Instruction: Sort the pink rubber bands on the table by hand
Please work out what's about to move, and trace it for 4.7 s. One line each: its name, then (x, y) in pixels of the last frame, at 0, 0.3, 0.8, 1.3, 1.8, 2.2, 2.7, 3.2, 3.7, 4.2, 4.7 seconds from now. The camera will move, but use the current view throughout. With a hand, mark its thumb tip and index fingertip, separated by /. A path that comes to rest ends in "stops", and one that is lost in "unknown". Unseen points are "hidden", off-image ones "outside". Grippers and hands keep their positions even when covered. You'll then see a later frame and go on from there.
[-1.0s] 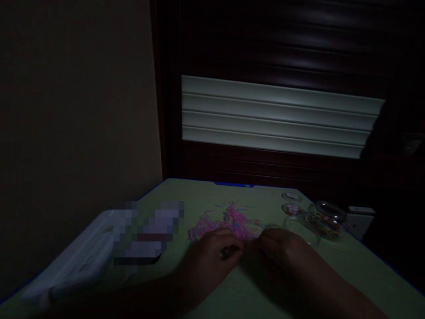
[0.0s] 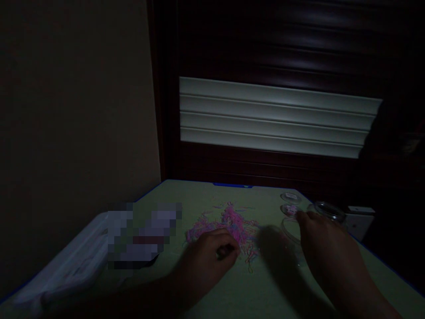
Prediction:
left hand: (235, 252)/(240, 256) (235, 252)/(239, 258) (236, 252)/(240, 257) (234, 254)/(241, 259) (229, 247)/(237, 251) (230, 249)/(237, 252) (229, 248)/(235, 253) (231, 241)/(236, 247) (234, 245)/(240, 248) (237, 247)/(243, 251) (239, 250)/(245, 254)
right hand: (314, 231)/(299, 224) (314, 231)/(297, 221) (310, 229)/(296, 219) (259, 262)/(256, 270) (258, 258)/(259, 269) (258, 260)/(259, 270) (259, 259)/(259, 269) (261, 258)/(261, 266) (262, 255)/(257, 264) (257, 255)/(252, 260) (268, 259)/(254, 262)

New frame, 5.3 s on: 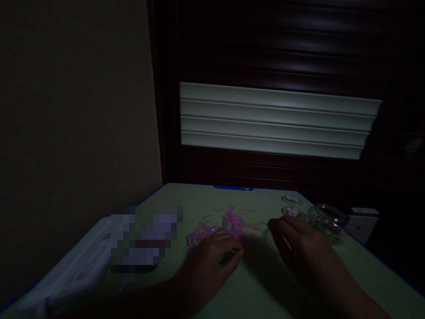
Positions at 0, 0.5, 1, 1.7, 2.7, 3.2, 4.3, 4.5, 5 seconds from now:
small rubber band: (266, 231) (294, 218) hidden hidden hidden hidden hidden hidden hidden
small rubber band: hidden hidden hidden hidden hidden hidden (248, 242) (250, 244) (278, 214)
left hand: (237, 252)/(245, 257) (237, 251)/(242, 257) (235, 251)/(242, 256) (236, 253)/(241, 255) (231, 243)/(242, 237) (234, 238)/(239, 241) (242, 244)/(246, 251) (244, 247)/(248, 254) (238, 244)/(242, 249)
right hand: (278, 232)/(267, 231) (309, 228)/(295, 218) (306, 229)/(291, 224) (270, 245)/(262, 253) (270, 243)/(261, 248) (270, 245)/(262, 252) (267, 250)/(254, 256) (270, 249)/(254, 249) (299, 227)/(284, 213)

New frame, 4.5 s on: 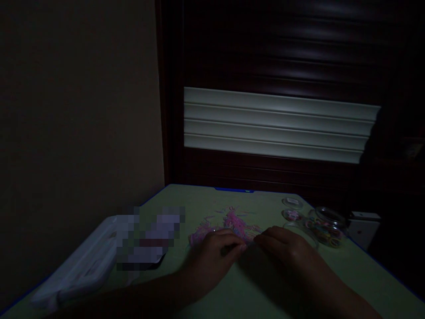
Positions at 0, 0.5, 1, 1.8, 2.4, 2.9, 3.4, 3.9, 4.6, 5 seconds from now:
small rubber band: (250, 244) (278, 216) (296, 221) hidden hidden hidden hidden hidden hidden hidden
small rubber band: hidden hidden hidden hidden hidden hidden hidden (245, 248) (249, 249) (265, 230)
left hand: (244, 246)/(248, 253) (238, 243)/(243, 249) (238, 246)/(242, 254) (232, 250)/(236, 256) (229, 247)/(235, 254) (229, 248)/(233, 252) (233, 244)/(235, 248) (237, 252)/(241, 258) (240, 254)/(245, 262) (238, 254)/(241, 261)
right hand: (269, 248)/(254, 248) (298, 227)/(283, 214) (312, 231)/(294, 218) (275, 240)/(263, 245) (276, 238)/(266, 246) (274, 246)/(264, 252) (271, 247)/(260, 251) (258, 260)/(253, 268) (268, 261)/(257, 266) (282, 235)/(269, 235)

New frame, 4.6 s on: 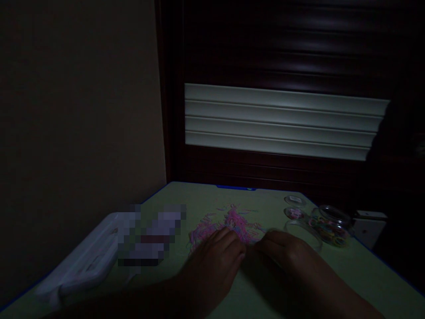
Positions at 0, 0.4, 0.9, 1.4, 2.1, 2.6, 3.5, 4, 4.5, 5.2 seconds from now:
small rubber band: (250, 247) (266, 229) (296, 223) hidden hidden hidden hidden hidden hidden hidden
small rubber band: hidden hidden hidden hidden hidden hidden hidden hidden (242, 242) (248, 250)
left hand: (241, 253)/(246, 260) (238, 253)/(242, 260) (237, 253)/(241, 260) (237, 254)/(242, 261) (240, 265)/(245, 267) (235, 261)/(246, 264) (237, 263)/(242, 266) (238, 262)/(240, 264) (239, 242)/(244, 246) (244, 251)/(250, 253)
right hand: (269, 261)/(259, 265) (284, 234)/(271, 234) (312, 228)/(298, 224) (312, 232)/(296, 223) (280, 237)/(263, 237) (279, 241)/(260, 233) (277, 241)/(263, 244) (278, 242)/(261, 243) (274, 250)/(256, 239) (254, 258)/(250, 271)

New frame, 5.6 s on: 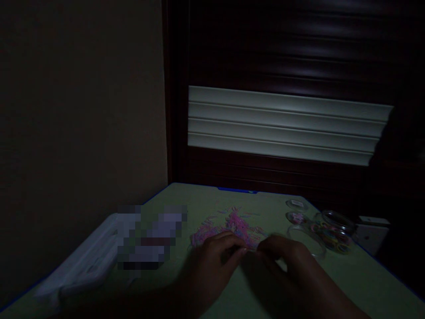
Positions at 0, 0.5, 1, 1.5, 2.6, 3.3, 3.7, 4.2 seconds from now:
small rubber band: (252, 251) (255, 248) (291, 226) (299, 231) hidden hidden hidden hidden
left hand: (245, 250)/(249, 254) (246, 252)/(251, 256) (244, 253)/(250, 257) (244, 253)/(249, 257) (232, 252)/(233, 262) (225, 255)/(231, 261) (224, 253)/(231, 259) (227, 257)/(237, 257)
right hand: (264, 255)/(258, 266) (276, 257)/(265, 260) (301, 233)/(292, 237) (315, 239)/(299, 230) (274, 265)/(265, 272) (275, 266)/(264, 273) (278, 267)/(264, 273) (274, 263)/(263, 270)

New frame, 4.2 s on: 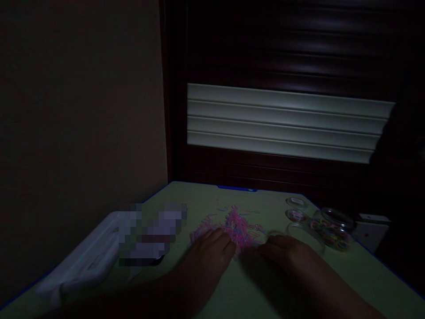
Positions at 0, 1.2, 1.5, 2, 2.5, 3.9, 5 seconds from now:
small rubber band: hidden hidden (248, 258) (250, 255) (252, 255) (298, 225) hidden
left hand: (226, 254)/(236, 254) (237, 258)/(239, 264) (242, 263)/(243, 272) (244, 268)/(244, 277) (244, 267)/(243, 276) (240, 265)/(237, 274) (242, 263)/(238, 273)
right hand: (273, 260)/(261, 267) (273, 261)/(262, 270) (265, 259)/(257, 267) (263, 260)/(257, 272) (267, 261)/(258, 269) (317, 235)/(298, 225) (267, 254)/(261, 264)

